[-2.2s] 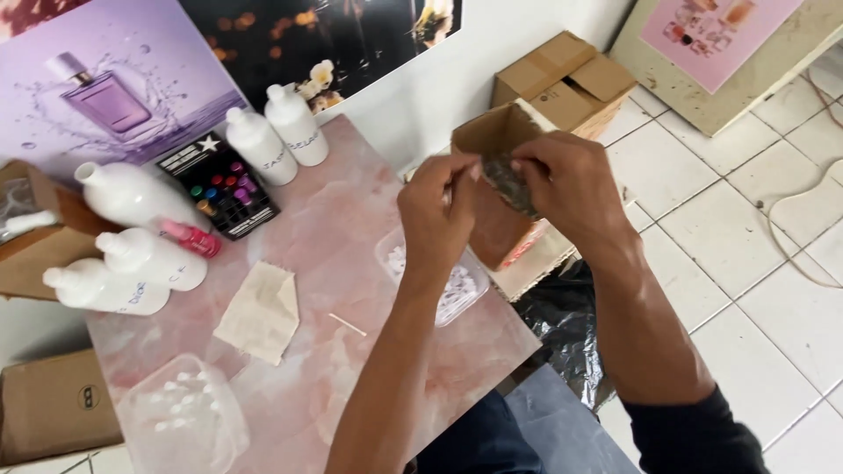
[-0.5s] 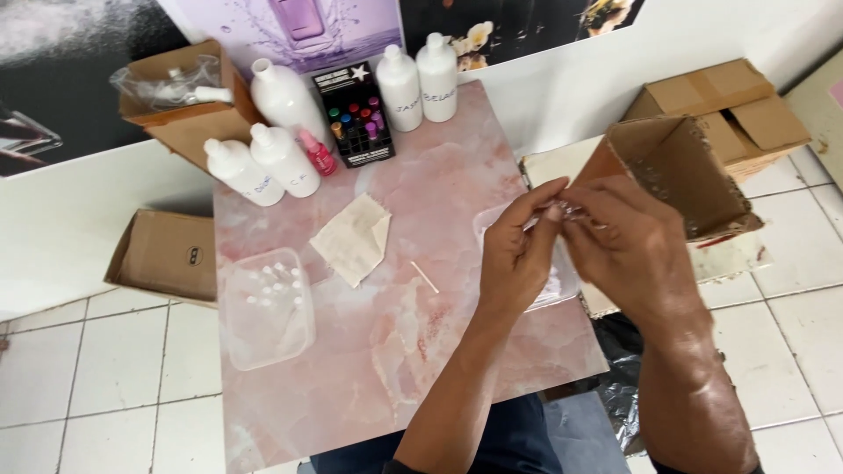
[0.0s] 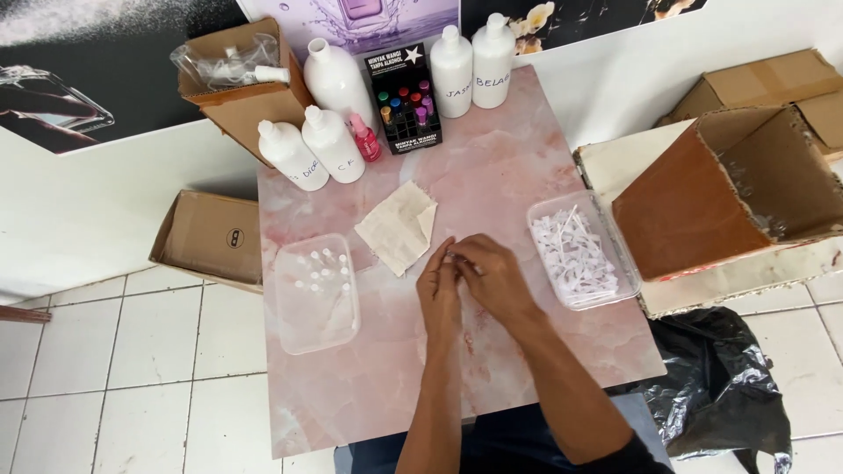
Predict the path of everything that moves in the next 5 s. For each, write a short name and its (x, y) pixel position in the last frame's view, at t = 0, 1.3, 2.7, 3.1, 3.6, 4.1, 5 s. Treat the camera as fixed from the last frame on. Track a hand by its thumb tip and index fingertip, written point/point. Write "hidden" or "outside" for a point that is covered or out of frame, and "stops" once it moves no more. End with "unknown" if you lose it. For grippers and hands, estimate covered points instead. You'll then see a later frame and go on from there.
cream cloth: (398, 226) (398, 226) (429, 230) (433, 225) (425, 215) stops
small clear glass vial: (450, 258) hidden (417, 224) (417, 215) (412, 205) (412, 202) (419, 201)
left hand: (450, 262)/(454, 237) (415, 274)/(424, 257) (418, 228)/(413, 213) (418, 217)/(415, 203) (416, 208)/(411, 195) (417, 204)/(412, 192) (420, 207)/(419, 194)
right hand: (459, 260)/(446, 252) (442, 281)/(422, 263) (449, 216)/(453, 218) (445, 216)/(452, 205) (435, 201)/(433, 205) (439, 190)/(436, 200) (435, 209)/(428, 198)

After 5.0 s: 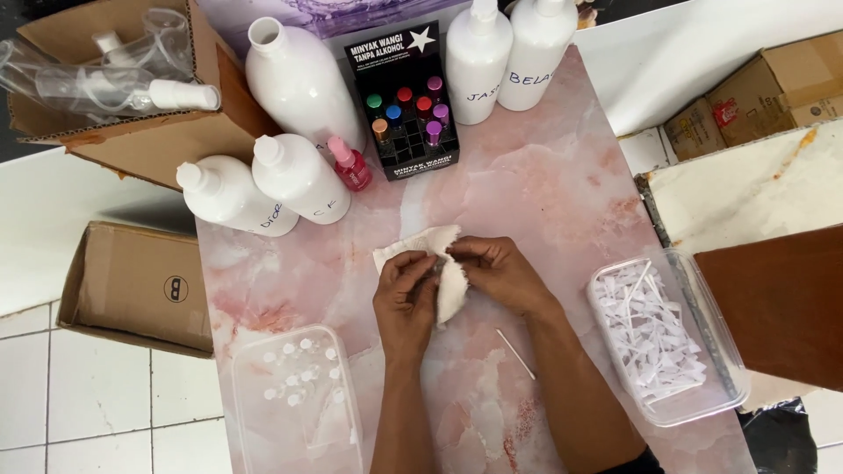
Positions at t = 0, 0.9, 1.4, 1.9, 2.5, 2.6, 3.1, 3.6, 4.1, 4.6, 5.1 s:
small clear glass vial: (433, 267) (426, 266) (419, 261) (426, 260) (423, 261) (427, 263) (429, 269) (426, 266) (428, 257) (430, 256) (417, 256)
left hand: (436, 275)/(434, 258) (432, 269)/(427, 254) (422, 262)/(415, 252) (416, 263)/(415, 255) (424, 264)/(418, 253) (429, 266)/(423, 254) (439, 271)/(437, 259) (439, 270)/(410, 244) (437, 266)/(419, 240) (432, 264)/(423, 250) (415, 263)/(409, 252)
right hand: (452, 268)/(442, 251) (448, 258)/(437, 253) (441, 263)/(437, 246) (471, 241)/(453, 240) (475, 250)/(458, 232) (474, 248)/(464, 225) (447, 265)/(441, 249) (444, 263)/(440, 255) (457, 250)/(454, 250) (469, 237)/(471, 212) (455, 287)/(451, 284)

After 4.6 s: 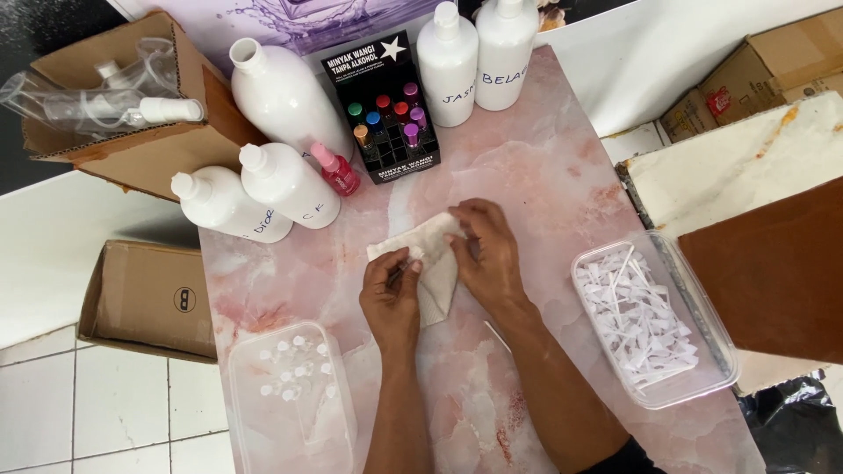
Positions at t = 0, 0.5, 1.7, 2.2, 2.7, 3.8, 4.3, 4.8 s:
cream cloth: (431, 263) (425, 267) (431, 269) (424, 266) (425, 269) (426, 271) (433, 283) (433, 273)
small clear glass vial: (414, 255) (401, 255) (426, 266) (427, 269) (430, 271) (418, 269) stops
left hand: (416, 263)/(407, 250) (400, 262)/(393, 252) (424, 273)/(417, 258) (430, 272)/(426, 259) (424, 268)/(423, 263) (421, 272)/(419, 251) (420, 269)/(419, 257) (442, 276)/(421, 254)
right hand: (448, 235)/(448, 210) (442, 285)/(438, 282) (467, 248)/(455, 248) (441, 271)/(439, 258) (431, 284)/(429, 262) (439, 270)/(432, 255) (434, 270)/(432, 256) (432, 265)/(425, 259)

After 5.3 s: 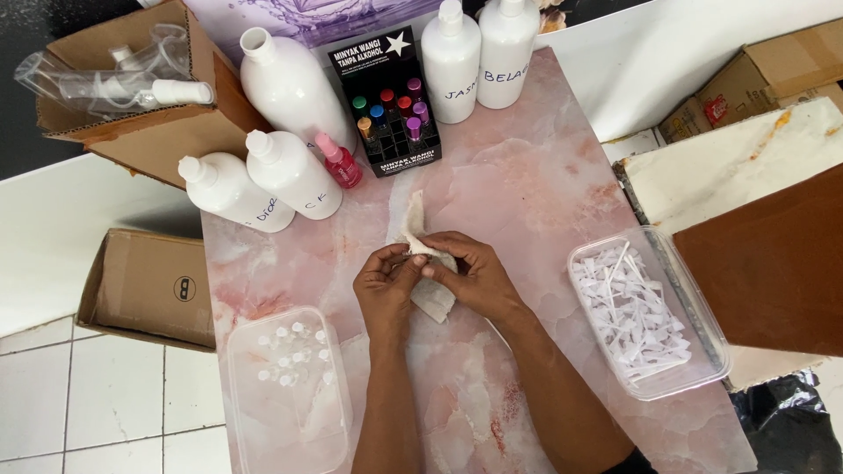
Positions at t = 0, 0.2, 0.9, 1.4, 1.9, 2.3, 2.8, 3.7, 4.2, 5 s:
left hand: (423, 255)/(406, 244) (418, 252)/(421, 247) (400, 246)/(417, 268) (402, 248)/(413, 249) (410, 256)/(417, 248) (420, 255)/(418, 241) (430, 256)/(418, 244) (425, 261)/(423, 237) (419, 253)/(415, 246) (401, 249)/(409, 251)
right hand: (418, 268)/(415, 241) (433, 255)/(426, 240) (438, 259)/(425, 246) (448, 240)/(433, 232) (425, 261)/(425, 239) (431, 261)/(426, 239) (432, 253)/(427, 239) (434, 246)/(431, 238) (427, 259)/(418, 241) (435, 258)/(428, 239)

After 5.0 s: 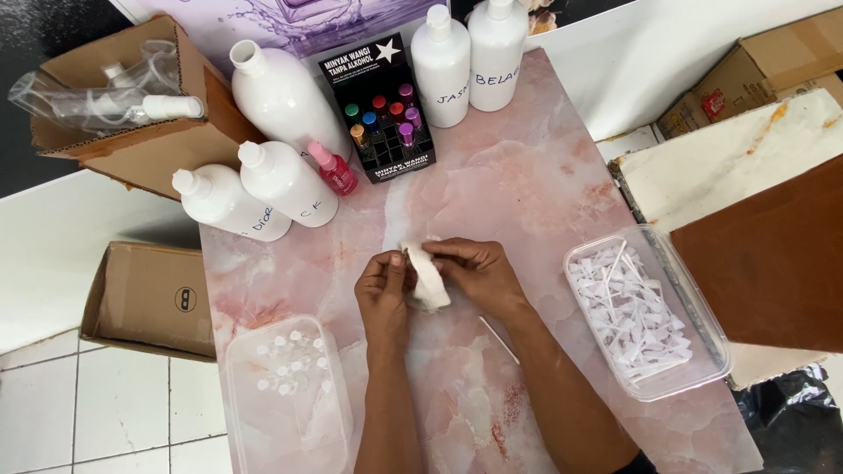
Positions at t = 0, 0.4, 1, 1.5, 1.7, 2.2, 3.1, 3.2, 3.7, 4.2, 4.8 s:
cream cloth: (425, 275) (427, 282) (431, 269) (433, 273) (441, 269) (442, 261) (429, 263) (426, 269) (433, 270) (425, 265) (417, 262)
left hand: (397, 255)/(405, 257) (403, 252)/(412, 261) (418, 262)/(410, 252) (427, 269)/(414, 254) (428, 264)/(420, 248) (426, 266)/(419, 245) (421, 264)/(416, 254) (419, 264)/(421, 254) (424, 271)/(422, 259) (430, 266)/(427, 243) (412, 271)/(407, 260)

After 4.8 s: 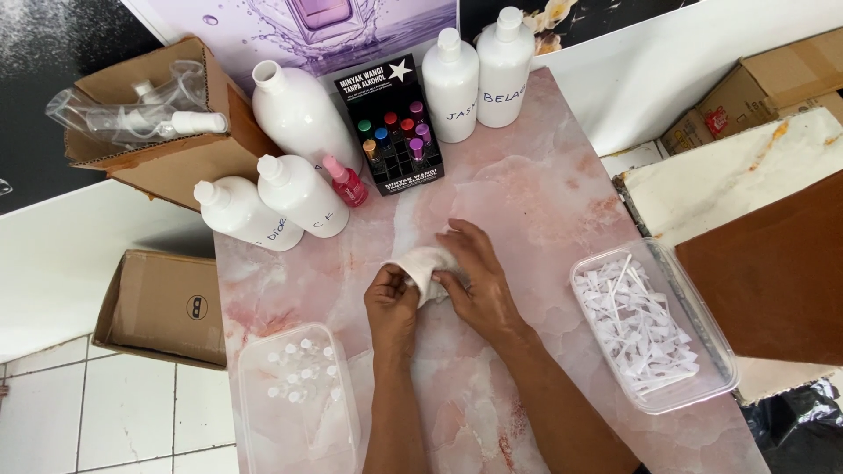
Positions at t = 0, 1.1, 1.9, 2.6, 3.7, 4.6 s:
cream cloth: (427, 270) (441, 282) (456, 292) (448, 302) (443, 288) (458, 274)
left hand: (421, 280)/(416, 269) (421, 274)/(435, 292) (428, 274)/(433, 268) (416, 265)/(422, 283) (426, 269)/(418, 256) (437, 273)/(419, 261)
right hand: (434, 268)/(436, 238) (431, 284)/(428, 268) (438, 258)/(426, 261) (432, 281)/(423, 262) (433, 277)/(432, 263) (445, 272)/(445, 256)

